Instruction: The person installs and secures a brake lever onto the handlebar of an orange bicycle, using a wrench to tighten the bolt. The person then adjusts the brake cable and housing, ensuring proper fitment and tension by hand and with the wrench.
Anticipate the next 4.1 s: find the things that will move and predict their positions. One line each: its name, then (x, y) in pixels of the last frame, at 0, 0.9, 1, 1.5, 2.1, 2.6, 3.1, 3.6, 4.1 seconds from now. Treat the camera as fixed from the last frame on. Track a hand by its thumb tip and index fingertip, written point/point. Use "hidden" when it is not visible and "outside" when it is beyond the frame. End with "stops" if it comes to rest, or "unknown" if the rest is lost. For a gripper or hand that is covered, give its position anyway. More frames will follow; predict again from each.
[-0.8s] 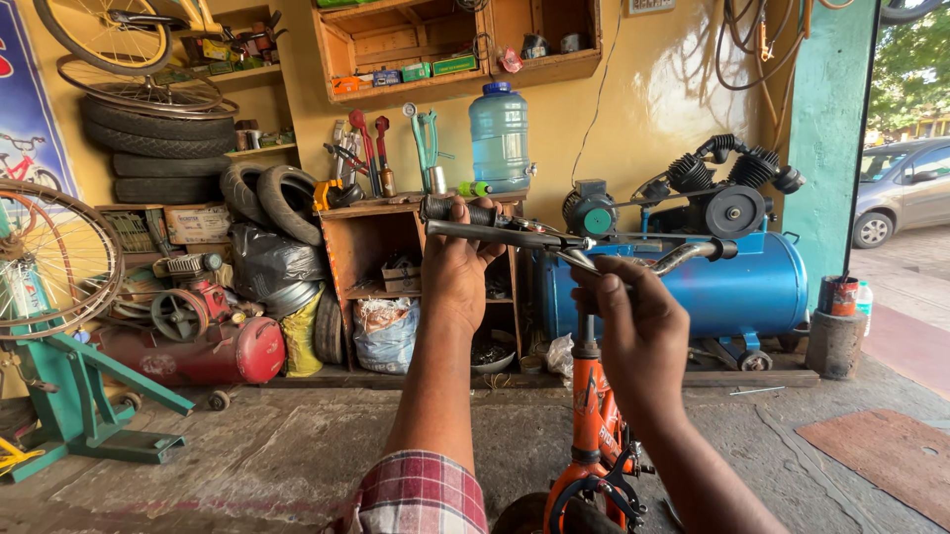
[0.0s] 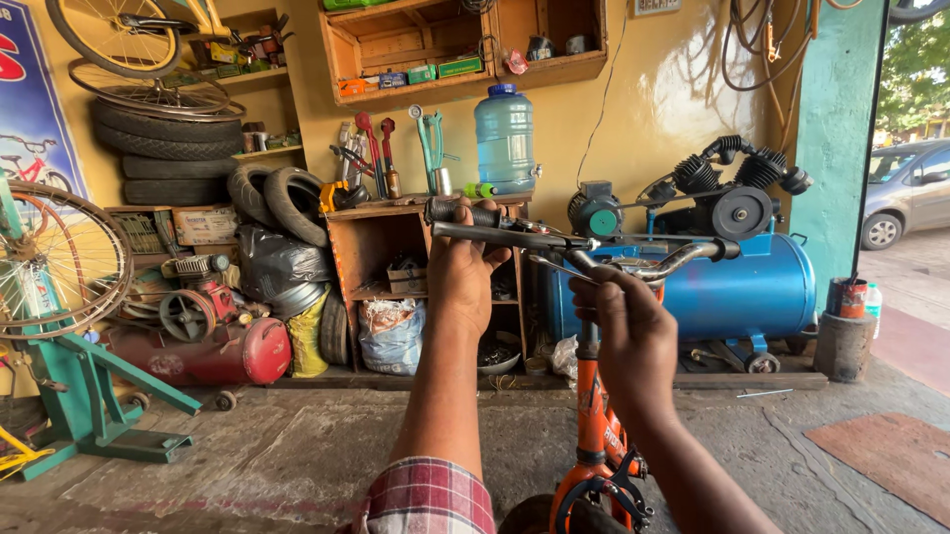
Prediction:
small silver wrench: (572, 271) (546, 279) (536, 269) (553, 266) (570, 262) (566, 274) (555, 271) (542, 267) (618, 271)
orange bicycle: (592, 398) (627, 372) (625, 375) (624, 382) (597, 404) (621, 374) (643, 359) (656, 367) (682, 333)
left hand: (461, 208)/(469, 201) (476, 201)/(489, 204) (477, 199)/(488, 205) (486, 200)/(497, 212) (472, 191)/(489, 198) (458, 175)/(470, 199) (511, 188)/(506, 208) (528, 182)/(521, 205) (541, 176)/(543, 198)
right hand: (608, 284)/(592, 270) (552, 306)/(559, 271) (533, 316)/(543, 269) (517, 316)/(533, 257) (599, 271)/(587, 262) (602, 277)/(594, 271) (504, 246)/(489, 229) (564, 258)/(523, 262) (628, 287)/(609, 255)

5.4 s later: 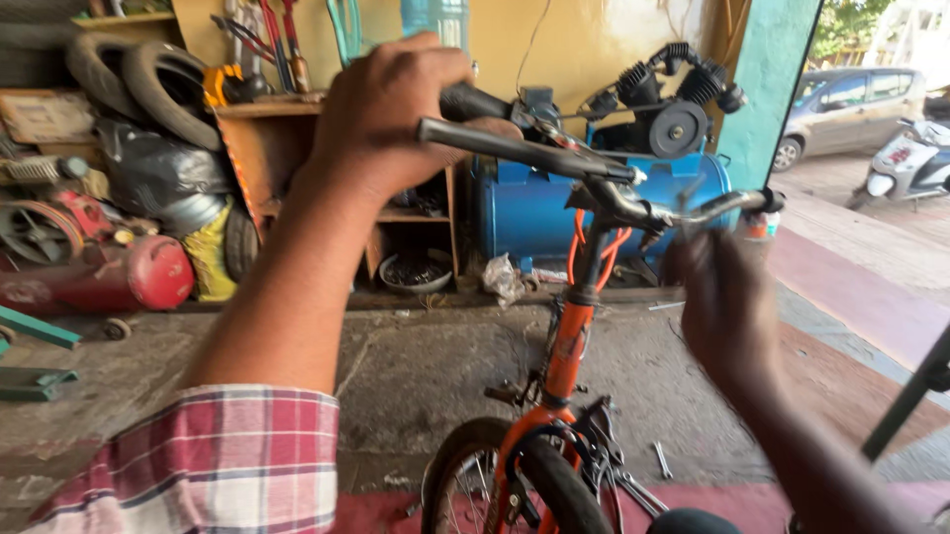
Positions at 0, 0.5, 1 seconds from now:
small silver wrench: (684, 208) (573, 161) (549, 143)
orange bicycle: (570, 344) (535, 340) (509, 322)
left hand: (525, 151)/(451, 106) (453, 122)/(416, 122) (400, 127)/(393, 127)
right hand: (685, 247)/(673, 262) (584, 193)/(598, 172) (559, 177)/(549, 171)

